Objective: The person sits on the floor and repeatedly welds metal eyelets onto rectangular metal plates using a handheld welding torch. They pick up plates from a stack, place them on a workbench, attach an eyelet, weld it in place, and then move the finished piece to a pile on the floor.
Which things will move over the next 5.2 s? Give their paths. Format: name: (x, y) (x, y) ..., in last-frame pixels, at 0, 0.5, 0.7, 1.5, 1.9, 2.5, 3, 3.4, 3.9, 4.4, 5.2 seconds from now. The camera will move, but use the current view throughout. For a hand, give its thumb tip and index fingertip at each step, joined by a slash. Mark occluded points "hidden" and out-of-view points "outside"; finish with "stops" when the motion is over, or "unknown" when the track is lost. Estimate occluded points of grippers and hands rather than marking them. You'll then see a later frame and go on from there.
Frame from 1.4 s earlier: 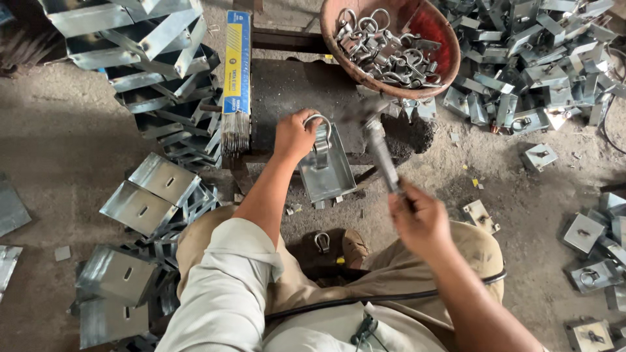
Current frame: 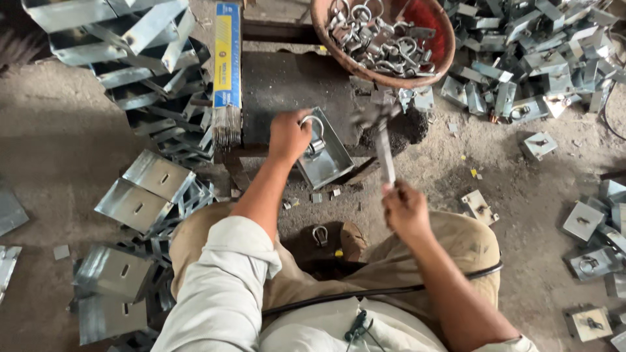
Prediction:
steel hammer: (383, 147) (403, 138) (398, 139) (407, 135) stops
slotted rectangular metal plate: (321, 152) (316, 152) (324, 122) (302, 129) (304, 125) (306, 124) (303, 126) stops
metal ring eyelet: (313, 135) (313, 133) (310, 90) (303, 119) (304, 118) (308, 117) (306, 120) (305, 120) (304, 118) (305, 117) hidden
black welding electrode holder with cable: (498, 260) (498, 260) (498, 260) (498, 260) (483, 235) (468, 143) (420, 130) (418, 138) (448, 130) (427, 139) (416, 140)
left hand: (309, 120)/(312, 110) (300, 120)/(301, 113) (301, 116)/(295, 127) (303, 117)/(299, 115) (305, 118)/(300, 113) (301, 114)/(300, 110) (298, 117)/(298, 113) (297, 118)/(297, 114) (295, 115)/(295, 110) stops
right hand: (386, 190)/(384, 191) (402, 174)/(409, 158) (395, 174)/(401, 157) (479, 252)/(477, 260) (485, 227)/(478, 224) (440, 147)/(428, 147) (364, 161)/(397, 135) (363, 176)/(391, 150) (370, 170)/(391, 148) (349, 176)/(370, 153) (341, 174)/(365, 149)

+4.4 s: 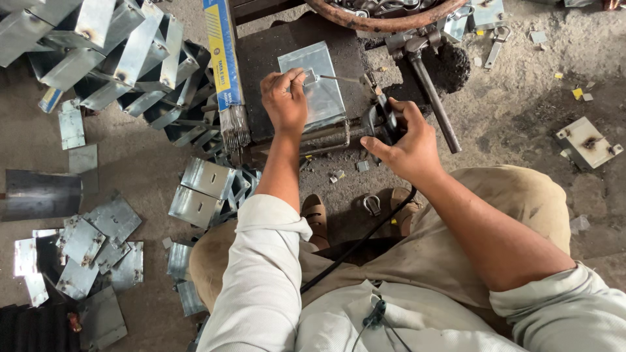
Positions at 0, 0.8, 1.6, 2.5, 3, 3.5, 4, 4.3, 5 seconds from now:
slotted rectangular metal plate: (313, 85) (312, 83) (312, 82) (303, 81) (279, 77) (290, 98) (302, 107) (308, 101) (316, 98)
metal ring eyelet: (311, 77) hidden hidden (303, 75) (274, 72) (283, 84) (300, 104) (307, 98) hidden
black welding electrode holder with cable: (382, 115) (375, 115) (372, 111) (389, 111) (378, 137) (401, 135) (398, 134) (406, 131) (406, 129)
left hand: (302, 75)/(300, 71) (298, 75)/(300, 72) (293, 76)/(295, 70) (286, 90)/(261, 84) (306, 100)/(263, 101) (268, 139)/(317, 124) (279, 148)/(252, 87) (282, 143)/(253, 77) (284, 143)/(271, 91)
right hand: (364, 142)/(390, 104) (356, 140)/(384, 100) (351, 141)/(377, 99) (394, 93)/(407, 69) (394, 101)/(401, 82) (416, 101)/(417, 84) (381, 126)/(399, 98) (375, 132)/(390, 103) (376, 136)/(388, 107)

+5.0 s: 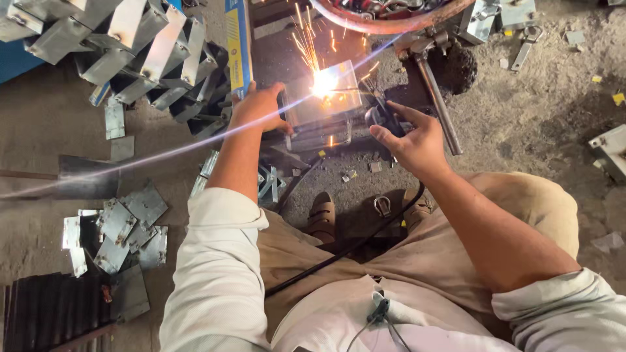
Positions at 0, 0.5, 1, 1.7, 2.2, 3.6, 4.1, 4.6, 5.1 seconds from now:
slotted rectangular metal plate: (321, 95) (323, 94) (323, 94) (317, 101) (292, 102) (292, 102) (292, 102) (292, 102) (342, 91)
metal ring eyelet: hidden hidden hidden (317, 97) (294, 94) (294, 94) (294, 94) (294, 94) (337, 90)
black welding electrode holder with cable: (382, 117) (382, 118) (378, 119) (352, 123) (77, 262) (116, 229) (118, 226) (186, 169) (604, 224)
left hand: (289, 138)/(280, 88) (290, 138)/(282, 89) (290, 139)/(280, 87) (290, 143)/(277, 90) (218, 109)/(205, 108) (206, 110)/(197, 113) (204, 108)/(197, 112) (207, 115)/(177, 115) (326, 136)/(300, 78)
right hand: (374, 132)/(389, 104) (372, 130)/(384, 105) (373, 131)/(387, 104) (388, 119)/(393, 76) (317, 191)/(305, 172) (315, 166)/(307, 145) (315, 164)/(305, 143) (333, 127)/(340, 80) outside

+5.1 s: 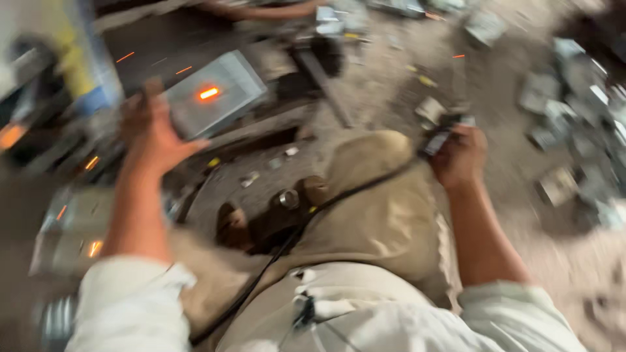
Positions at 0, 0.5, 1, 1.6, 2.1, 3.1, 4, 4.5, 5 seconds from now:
slotted rectangular metal plate: (213, 95) (405, 104) outside hidden hidden hidden hidden hidden hidden
black welding electrode holder with cable: (445, 132) (438, 159) stops
slotted rectangular metal plate: hidden hidden hidden hidden outside (22, 336) (181, 135) (223, 140) (242, 140)
right hand: (461, 124)/(449, 127) (439, 156)/(432, 172) (447, 162)/(440, 173) (422, 100)/(420, 115) (280, 112)/(282, 117) (267, 107)/(270, 110) (245, 132)/(243, 115) (250, 144)/(244, 119) (259, 142)/(252, 118)

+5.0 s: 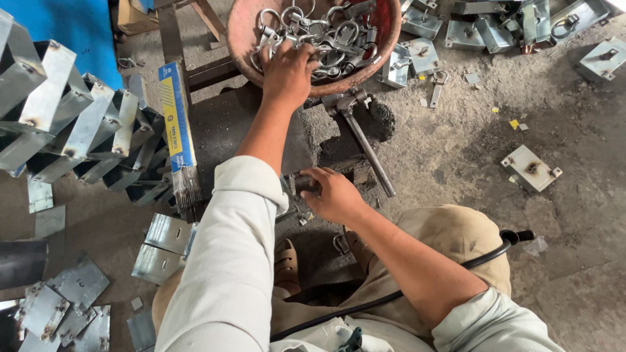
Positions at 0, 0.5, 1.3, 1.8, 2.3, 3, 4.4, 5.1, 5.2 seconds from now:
steel hammer: (360, 137) (360, 137) (334, 130) (298, 152) (282, 174) (255, 212) (273, 209) (331, 148) (335, 146)
slotted rectangular metal plate: (290, 194) (245, 198) (228, 202) (229, 202) (231, 201) (238, 199) (250, 179) (197, 179) (205, 176)
metal ring eyelet: hidden (248, 171) (220, 180) (220, 179) (223, 174) (231, 170) (242, 171) (195, 175) (202, 171)
left hand: (315, 64)/(310, 55) (249, 181)/(229, 164) (219, 166)/(214, 166) (214, 161)/(213, 163) (220, 161)/(219, 160) (227, 160)/(229, 158) (222, 158)/(219, 150) (220, 216)/(209, 209) (225, 216)/(214, 206)
right hand: (306, 197)/(304, 171) (310, 178)/(311, 162) (355, 166)/(361, 141) (319, 196)/(331, 174) (289, 267)/(287, 243) (290, 248)/(291, 238) (299, 241)/(304, 221) (354, 182)/(357, 158) (355, 182)/(360, 158)

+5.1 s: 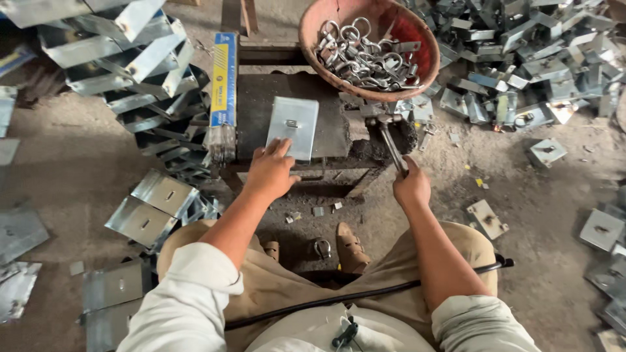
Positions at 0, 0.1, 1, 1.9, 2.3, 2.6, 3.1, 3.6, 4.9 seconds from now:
steel hammer: (389, 142) (391, 142) (393, 156) stops
black welding electrode holder with cable: (504, 262) (504, 262) (485, 269) (409, 145) (385, 156) stops
slotted rectangular metal plate: (292, 128) (296, 129) (304, 134) (306, 134) (308, 134) (305, 135) (301, 136) (302, 137) hidden
metal ring eyelet: (291, 124) (295, 124) (304, 129) (306, 129) (306, 130) (304, 131) hidden hidden hidden
left hand: (298, 166)/(291, 158) (300, 168)/(291, 159) (299, 124)/(296, 120) (298, 124)/(296, 122) (300, 125)/(297, 123) (297, 128)/(294, 124) (291, 128)/(290, 123) (295, 125)/(292, 123) (298, 127)/(296, 121)
right hand: (400, 173)/(406, 155) (399, 175)/(405, 158) (477, 248)/(473, 248) (371, 173)/(386, 153) (346, 184)/(364, 158) (344, 184)/(362, 159) (341, 186)/(358, 158) (340, 185)/(359, 158) (340, 184)/(361, 155)

